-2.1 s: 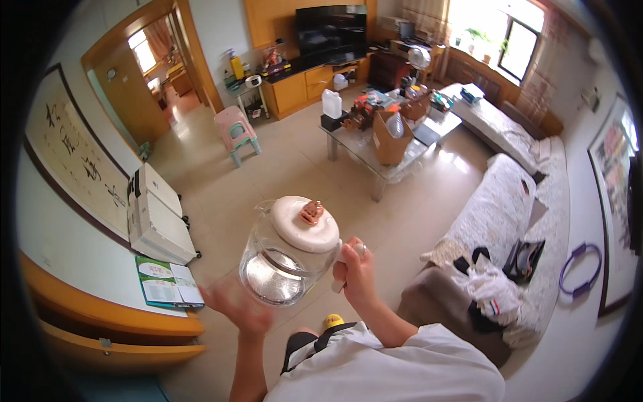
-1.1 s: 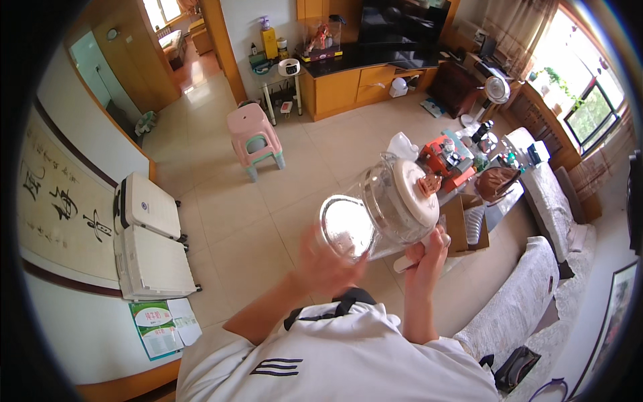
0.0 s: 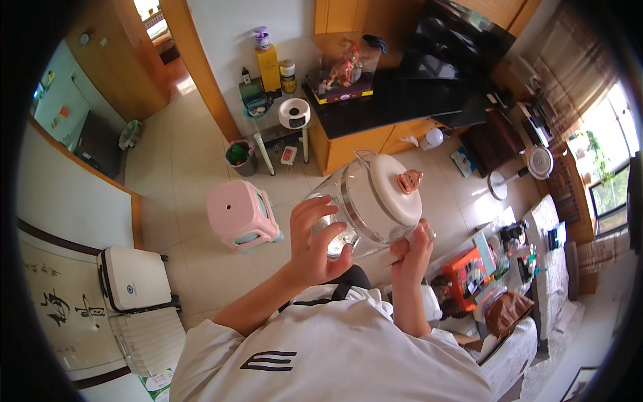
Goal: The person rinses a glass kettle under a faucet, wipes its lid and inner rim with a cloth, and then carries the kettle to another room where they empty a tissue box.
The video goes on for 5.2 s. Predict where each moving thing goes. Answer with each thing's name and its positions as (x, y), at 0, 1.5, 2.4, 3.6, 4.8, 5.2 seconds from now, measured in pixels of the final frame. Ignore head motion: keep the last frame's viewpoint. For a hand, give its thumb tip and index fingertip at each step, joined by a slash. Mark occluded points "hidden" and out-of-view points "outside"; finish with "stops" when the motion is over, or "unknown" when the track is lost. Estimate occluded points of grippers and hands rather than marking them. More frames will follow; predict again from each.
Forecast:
glass kettle with cream lid: (364, 208) (286, 77) (276, 72) (310, 64) hidden hidden
dark blue cloth: (376, 43) (376, 43) (376, 43) (376, 43) (390, 39) (453, 127)
left hand: (348, 241)/(343, 224) (228, 136)/(219, 135) (216, 127)/(210, 126) (336, 84)/(335, 86) (393, 31)/(390, 30) (451, 103)/(453, 118)
right hand: (420, 223)/(415, 238) (302, 111)/(306, 113) (301, 105)/(305, 101) (370, 216)/(369, 224) (372, 220)/(369, 225) (452, 111)/(455, 122)

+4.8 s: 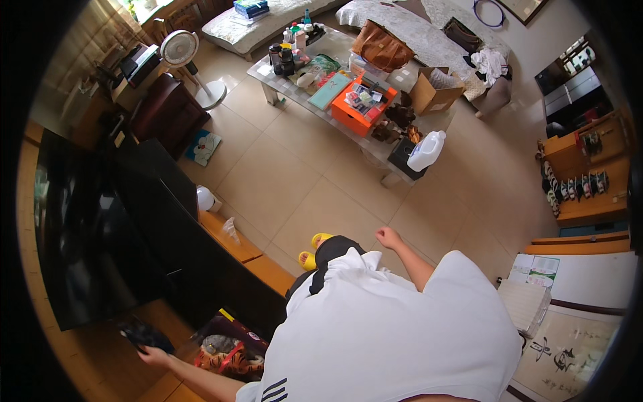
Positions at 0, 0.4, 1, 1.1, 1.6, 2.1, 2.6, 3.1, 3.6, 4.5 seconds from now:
dark blue cloth: (146, 337) (266, 209) (323, 197) (325, 175) (368, 119) (363, 112) (372, 110) (377, 110) (391, 109) (389, 128)
white plastic jug: (427, 151) (427, 151) (427, 151) (427, 151) (430, 151) (435, 117) (425, 109) stops
left hand: (136, 343)/(136, 345) (243, 235)/(252, 215) (321, 167)/(334, 166) (324, 146)/(335, 149) (358, 98)/(367, 98) (350, 97)/(355, 98) (354, 100)/(360, 101) (362, 101)/(366, 105) (379, 104)/(381, 105) (373, 119)/(381, 122)
right hand: (375, 234)/(377, 233) (265, 229)/(265, 211) (374, 153)/(379, 143) (408, 144)/(420, 141) (440, 157)/(440, 157) (440, 129)/(440, 128) (434, 131)/(441, 126) (411, 179)/(420, 183) (409, 188)/(413, 195) (415, 180)/(410, 186)

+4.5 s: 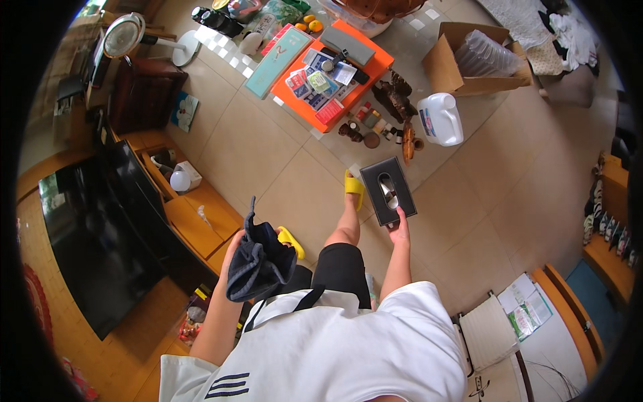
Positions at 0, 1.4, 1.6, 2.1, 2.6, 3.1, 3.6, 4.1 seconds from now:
dark blue cloth: (260, 261) (182, 362) (193, 367) (216, 375) (218, 383) (209, 360) (202, 358) (191, 342)
black tissue box: (388, 191) (158, 294) (160, 324) (173, 356) (174, 361) (173, 358) (174, 354) (161, 338)
left hand: (247, 231)/(265, 228) (181, 365)/(176, 364) (192, 374)/(185, 372) (217, 386)/(209, 383) (220, 392)/(212, 389) (205, 371)/(210, 367) (205, 349)/(201, 355) (197, 341)/(196, 344)
right hand: (399, 209)/(396, 206) (151, 286)/(159, 283) (146, 312)/(154, 308) (163, 349)/(169, 336) (173, 350)/(166, 354) (182, 344)/(177, 352) (179, 336)/(177, 346) (165, 326)/(161, 334)

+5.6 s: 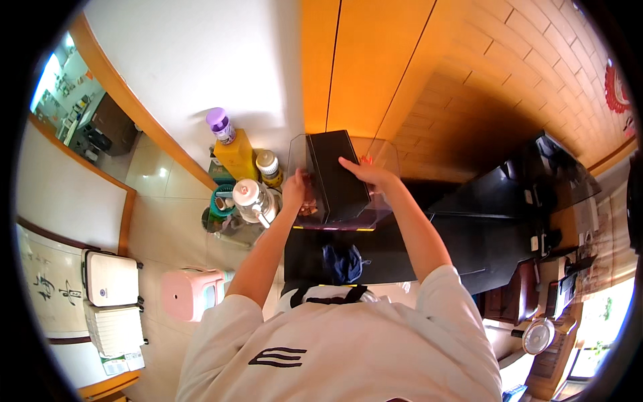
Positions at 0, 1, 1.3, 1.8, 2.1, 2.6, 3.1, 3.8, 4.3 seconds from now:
black tissue box: (337, 175) (346, 175) (358, 174) (376, 176) (375, 177) (385, 182) (384, 181) (380, 177) (386, 179)
pink and white packets: hidden (320, 198) (320, 198) (320, 198) (337, 200) (318, 170) (320, 145) stops
stack of white tissues: hidden (357, 179) (357, 179) (357, 179) (357, 179) (357, 179) (357, 179) (368, 192) (369, 201)
left hand: (301, 167)/(304, 177) (298, 170)/(308, 177) (292, 172)/(298, 181) (332, 197)/(330, 168) (334, 213)/(343, 195) (316, 178)/(321, 163) (325, 157)/(323, 138) (356, 174)/(343, 166) (379, 190)/(362, 160)
right hand: (339, 161)/(340, 172) (353, 162)/(353, 172) (372, 157)/(368, 173) (386, 158)/(383, 174) (384, 158)/(382, 174) (398, 165)/(397, 178) (397, 165)/(399, 179) (414, 181)/(402, 183) (401, 193)/(406, 184)

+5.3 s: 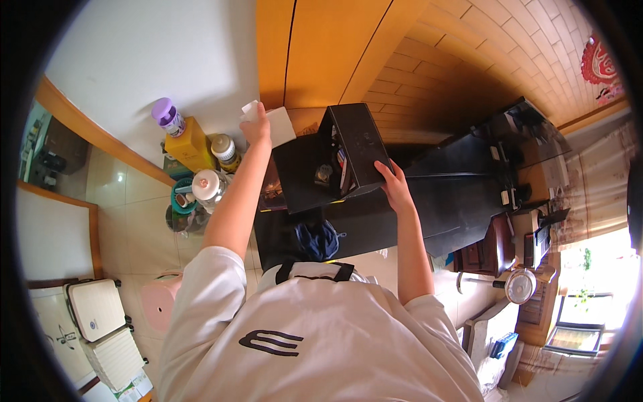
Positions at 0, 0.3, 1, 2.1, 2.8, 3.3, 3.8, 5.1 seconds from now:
black tissue box: (354, 150) (347, 149) (366, 165) (367, 166) (369, 163) (371, 163) (367, 160) (367, 160)
stack of white tissues: (275, 125) (275, 120) (309, 119) stops
bundle of red packet, cards and strap: (343, 169) (343, 169) (343, 169) (343, 169) (351, 175) hidden hidden (304, 172)
left hand: (261, 101)/(253, 116) (267, 114)/(261, 118) (334, 197)/(339, 171) (297, 165)/(291, 150) (362, 186)/(356, 183) (370, 167)/(377, 170) (362, 158)/(372, 158) (298, 177)/(292, 175)
right hand: (378, 163)/(376, 157) (372, 161)/(370, 157) (385, 182)/(383, 177) stops

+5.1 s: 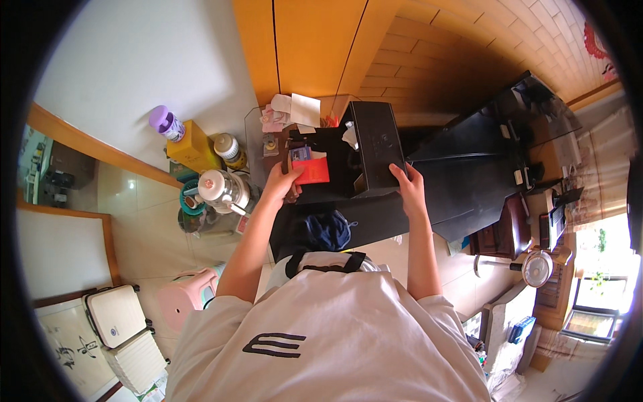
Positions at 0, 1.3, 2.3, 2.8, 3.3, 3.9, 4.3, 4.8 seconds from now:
black tissue box: (374, 148) (376, 149) (398, 147) (386, 155) (379, 154) (379, 154) (380, 152) (371, 153)
bundle of red packet, cards and strap: (307, 165) (269, 159) (284, 131) stops
bunch of small paper sachets: hidden hidden (384, 183) (384, 183) (374, 171) (363, 160) (341, 139) (311, 133)
left hand: (303, 169)/(298, 168) (268, 150)/(264, 133) (328, 148)/(326, 134) (374, 193)/(380, 145) (381, 194)/(384, 156) (358, 168)/(356, 159) (349, 144)/(343, 136) (368, 166)/(364, 154)
right hand: (392, 167)/(390, 163) (396, 165)/(393, 161) (426, 169)/(416, 166) (410, 175)/(404, 173) (406, 168)/(400, 165) (410, 166)/(405, 165) (411, 165)/(405, 164) (398, 168)/(393, 163)

